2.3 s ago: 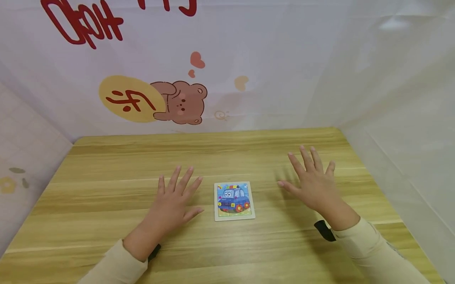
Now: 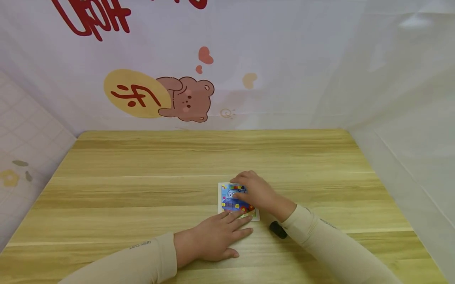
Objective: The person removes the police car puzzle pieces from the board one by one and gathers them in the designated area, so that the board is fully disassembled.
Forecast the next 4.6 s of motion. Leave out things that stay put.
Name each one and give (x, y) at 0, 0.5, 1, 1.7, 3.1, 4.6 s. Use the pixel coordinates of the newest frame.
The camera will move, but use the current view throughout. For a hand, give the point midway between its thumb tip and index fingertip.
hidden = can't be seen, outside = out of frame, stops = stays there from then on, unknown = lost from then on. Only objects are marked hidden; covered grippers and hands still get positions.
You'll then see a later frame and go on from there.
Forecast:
sky-blue corner puzzle piece with yellow mark: (226, 190) (226, 190) (226, 189) (226, 188) (250, 177) (267, 186)
right hand: (231, 191) (225, 192) (224, 191) (225, 191) (250, 177) (267, 185)

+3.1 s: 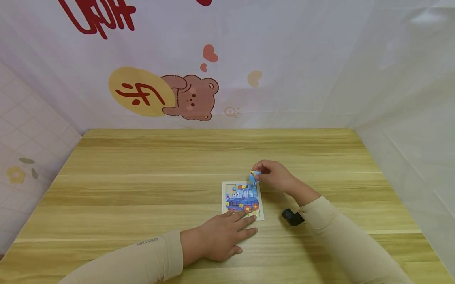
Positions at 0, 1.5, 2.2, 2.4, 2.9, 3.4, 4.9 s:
sky-blue corner puzzle piece with yellow mark: (255, 176) (272, 185) stops
right hand: (255, 176) (272, 185) (272, 186) (272, 186) (266, 182) (252, 185) (241, 190)

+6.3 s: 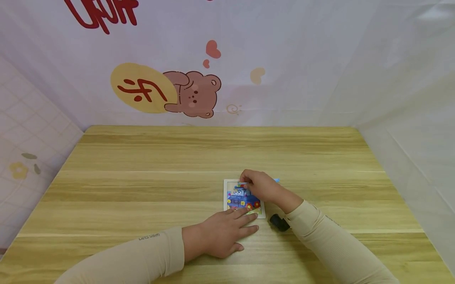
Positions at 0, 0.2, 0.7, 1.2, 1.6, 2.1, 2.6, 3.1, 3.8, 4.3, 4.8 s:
puzzle piece with police light bar: (242, 184) (243, 183) (249, 176) (263, 173) (276, 172) (285, 176) (291, 180) (292, 182) stops
right hand: (243, 187) (243, 185) (250, 178) (265, 174) (279, 172) (287, 175) (292, 180) (293, 183) (293, 184) (293, 182) (285, 174)

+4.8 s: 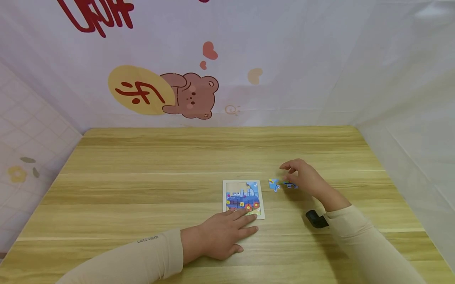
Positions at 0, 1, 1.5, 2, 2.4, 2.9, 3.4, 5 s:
sky-blue corner puzzle piece with white cloud: (252, 187) (252, 187) (252, 186) (252, 187) (252, 185) (250, 183) (262, 176) (307, 178)
right hand: (284, 174) (259, 183) (255, 187) (253, 189) (253, 187) (253, 184) (264, 176) (309, 177)

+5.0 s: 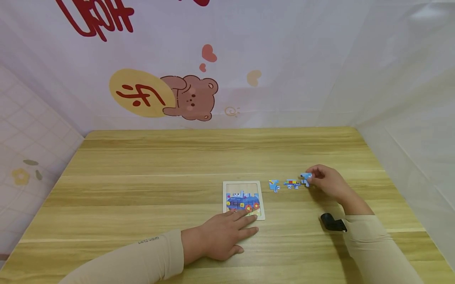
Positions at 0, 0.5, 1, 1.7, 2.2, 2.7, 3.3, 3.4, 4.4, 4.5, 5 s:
right hand: (309, 177) (313, 181) (313, 183) (313, 183) (313, 183) (297, 179) (265, 187) (262, 188) (234, 198) (233, 198) (231, 200)

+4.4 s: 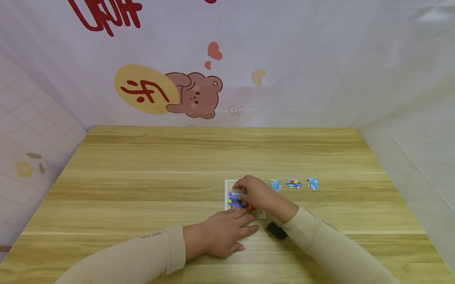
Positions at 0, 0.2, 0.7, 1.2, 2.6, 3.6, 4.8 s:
dark blue puzzle piece with eye and headlight: (233, 197) (233, 197) (233, 198) (233, 197) (251, 188) (274, 191) (279, 201)
right hand: (236, 196) (235, 196) (233, 198) (233, 198) (252, 187) (275, 193) (281, 203)

